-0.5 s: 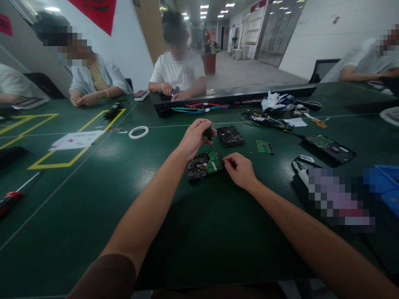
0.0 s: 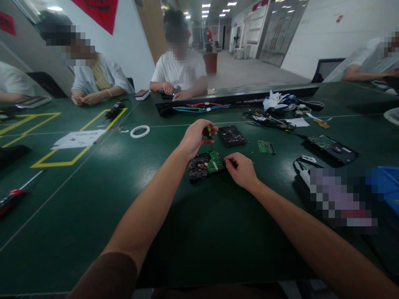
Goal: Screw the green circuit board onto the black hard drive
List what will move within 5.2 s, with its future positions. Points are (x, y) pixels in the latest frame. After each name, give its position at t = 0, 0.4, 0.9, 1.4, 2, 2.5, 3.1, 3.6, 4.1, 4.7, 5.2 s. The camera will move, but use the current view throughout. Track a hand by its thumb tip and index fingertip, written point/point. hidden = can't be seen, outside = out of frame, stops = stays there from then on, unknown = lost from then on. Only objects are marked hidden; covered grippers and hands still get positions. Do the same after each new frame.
right hand: (228, 160)/(225, 160) (228, 161)/(225, 161) (228, 161)/(225, 161) (228, 161)/(225, 161) (228, 161)/(225, 161) (227, 161)/(225, 161) (226, 162)/(223, 158) (223, 163)/(218, 160) (223, 163)/(218, 160) (222, 163)/(217, 160) (219, 163)/(218, 159)

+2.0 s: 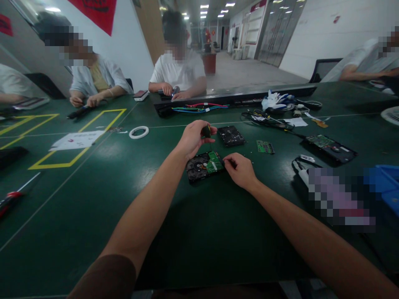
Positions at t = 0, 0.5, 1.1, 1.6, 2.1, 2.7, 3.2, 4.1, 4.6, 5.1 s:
right hand: (227, 161)/(224, 161) (227, 161)/(224, 161) (225, 162)/(222, 158) (223, 163)/(217, 160) (222, 162)/(217, 160) (222, 163)/(217, 160) (219, 163)/(218, 159) (218, 165)/(216, 161) (220, 164)/(214, 162) (220, 163)/(219, 155)

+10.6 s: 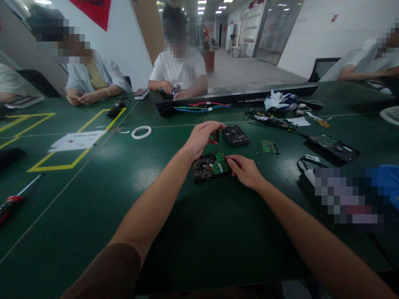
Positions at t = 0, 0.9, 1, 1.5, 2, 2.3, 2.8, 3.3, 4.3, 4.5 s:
black and yellow screwdriver: (216, 135) (216, 134) (216, 136) (217, 136) (214, 135) (216, 135) (215, 136) (217, 134) (230, 144) (259, 158)
left hand: (220, 124)/(225, 128) (220, 125)/(221, 127) (220, 125)/(223, 129) (220, 126)/(226, 127) (217, 125)/(221, 128) (217, 126)/(223, 130) (218, 125)/(221, 127) (220, 123)/(222, 127) (237, 128)/(241, 132) (265, 161)/(272, 159)
right hand: (228, 161)/(225, 159) (229, 161)/(225, 159) (229, 161)/(226, 159) (228, 161)/(225, 160) (229, 161)/(226, 160) (229, 161)/(226, 160) (228, 162)/(225, 160) (229, 161)/(226, 159) (233, 158)/(238, 146) unknown

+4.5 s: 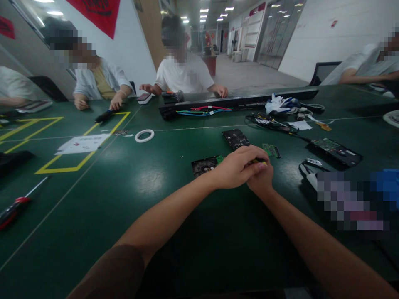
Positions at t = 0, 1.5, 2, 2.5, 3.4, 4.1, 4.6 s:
black and yellow screwdriver: (259, 161) (244, 166) stops
left hand: (265, 164)/(273, 162) (184, 146)/(186, 146) (180, 155)/(181, 156) (179, 155)/(180, 156) (221, 163)/(225, 161) (225, 166)/(228, 165) (223, 164)/(224, 165)

